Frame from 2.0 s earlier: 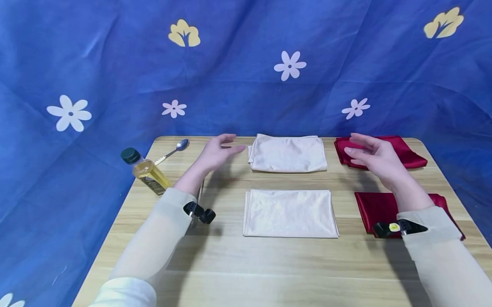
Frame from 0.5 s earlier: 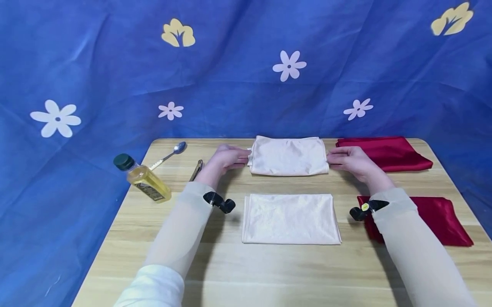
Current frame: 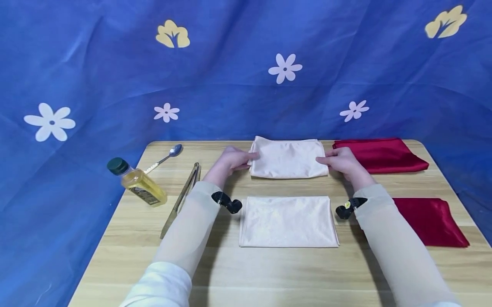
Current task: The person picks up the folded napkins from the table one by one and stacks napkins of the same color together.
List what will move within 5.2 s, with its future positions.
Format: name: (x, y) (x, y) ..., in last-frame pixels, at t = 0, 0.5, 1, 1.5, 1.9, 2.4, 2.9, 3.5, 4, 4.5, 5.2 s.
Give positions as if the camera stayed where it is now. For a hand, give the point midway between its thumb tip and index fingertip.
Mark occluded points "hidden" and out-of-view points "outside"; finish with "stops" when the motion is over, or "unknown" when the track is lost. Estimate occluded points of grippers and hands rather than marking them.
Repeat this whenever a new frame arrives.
folded white satin napkin: (288, 159) (284, 159) (286, 159) (287, 160) (286, 159) (286, 157) (287, 157) (289, 157) (290, 158) (290, 160) (292, 174)
left hand: (244, 156) (240, 157) (239, 160) (246, 161) (246, 157) (241, 153) (241, 155) (240, 156) (238, 158) (236, 162) (235, 174)
right hand: (308, 159) (305, 163) (300, 155) (303, 151) (304, 155) (305, 156) (308, 155) (311, 155) (313, 155) (316, 158) (319, 171)

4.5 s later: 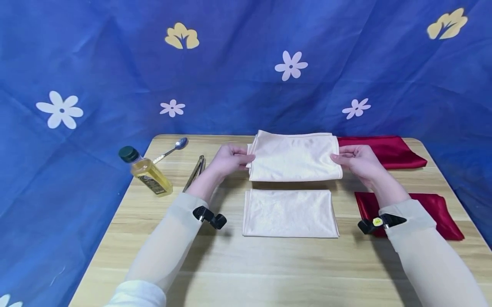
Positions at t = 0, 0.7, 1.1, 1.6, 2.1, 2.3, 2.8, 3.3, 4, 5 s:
folded white satin napkin: (294, 157) (296, 169) (297, 175) (296, 183) (295, 191) (295, 194) (294, 202) (292, 207) stops
left hand: (241, 158) (240, 170) (238, 175) (237, 183) (237, 190) (237, 193) (236, 200) (236, 207) stops
right hand: (319, 155) (322, 168) (322, 174) (323, 182) (321, 192) (321, 195) (321, 203) (320, 209) stops

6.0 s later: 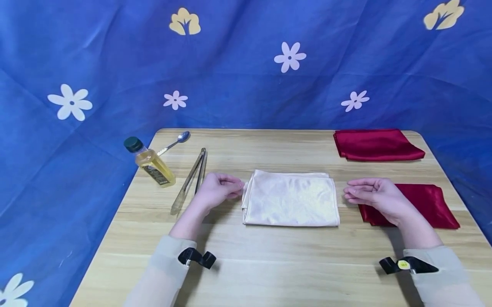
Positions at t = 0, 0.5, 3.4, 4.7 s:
left hand: (230, 185) (247, 176) (340, 146) (330, 147)
right hand: (337, 189) (364, 177) (385, 153) (381, 150)

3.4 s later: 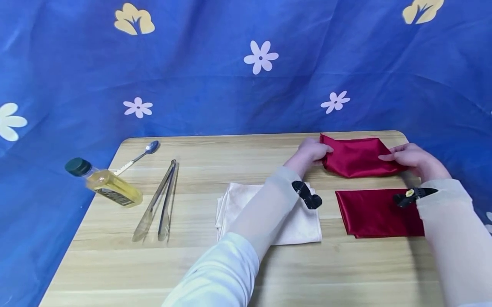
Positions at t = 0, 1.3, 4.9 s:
folded red satin napkin: (359, 158) (353, 157) (382, 181)
left hand: (321, 151) (310, 152) (323, 177)

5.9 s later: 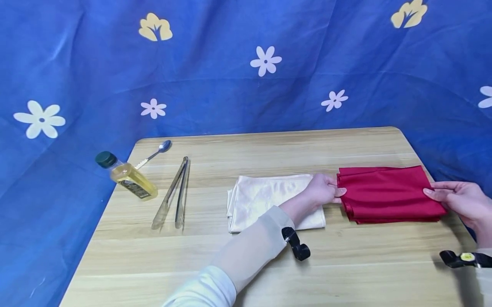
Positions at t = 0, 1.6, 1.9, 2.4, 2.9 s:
left hand: (335, 192) (332, 195) (331, 192) (304, 168) (257, 133)

